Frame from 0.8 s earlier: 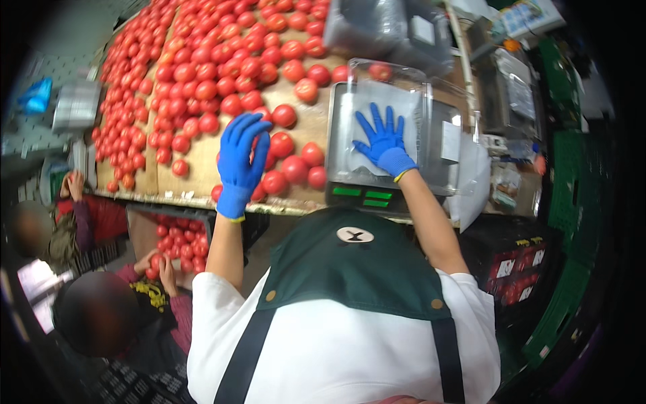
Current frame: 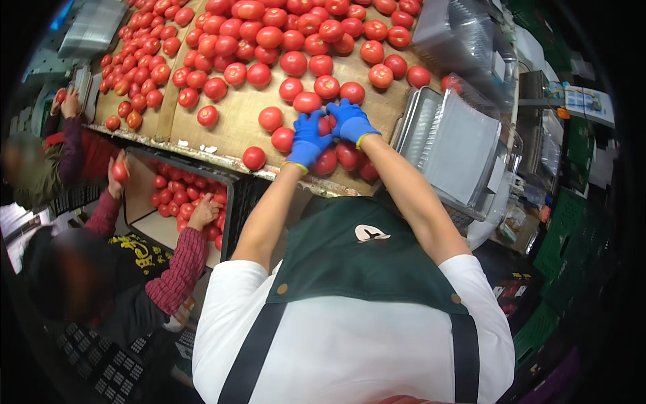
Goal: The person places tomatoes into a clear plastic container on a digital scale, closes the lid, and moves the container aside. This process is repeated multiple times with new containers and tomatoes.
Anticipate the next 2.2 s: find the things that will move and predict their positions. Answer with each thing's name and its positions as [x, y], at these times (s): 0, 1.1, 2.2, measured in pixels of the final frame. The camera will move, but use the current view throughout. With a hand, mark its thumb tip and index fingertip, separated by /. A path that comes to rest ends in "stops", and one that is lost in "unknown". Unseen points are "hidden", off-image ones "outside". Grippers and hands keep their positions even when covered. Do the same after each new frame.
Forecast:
red tomato: [342, 122] [460, 181] hidden
red tomato: [319, 126] hidden [453, 186]
red tomato: [352, 94] [350, 94] [468, 162]
red tomato: [307, 102] [306, 106] [447, 157]
left hand: [333, 133]/[320, 113] [304, 103]/[298, 90] [461, 158]/[468, 139]
right hand: [333, 123]/[330, 110] [358, 104]/[354, 88] [456, 162]/[472, 142]

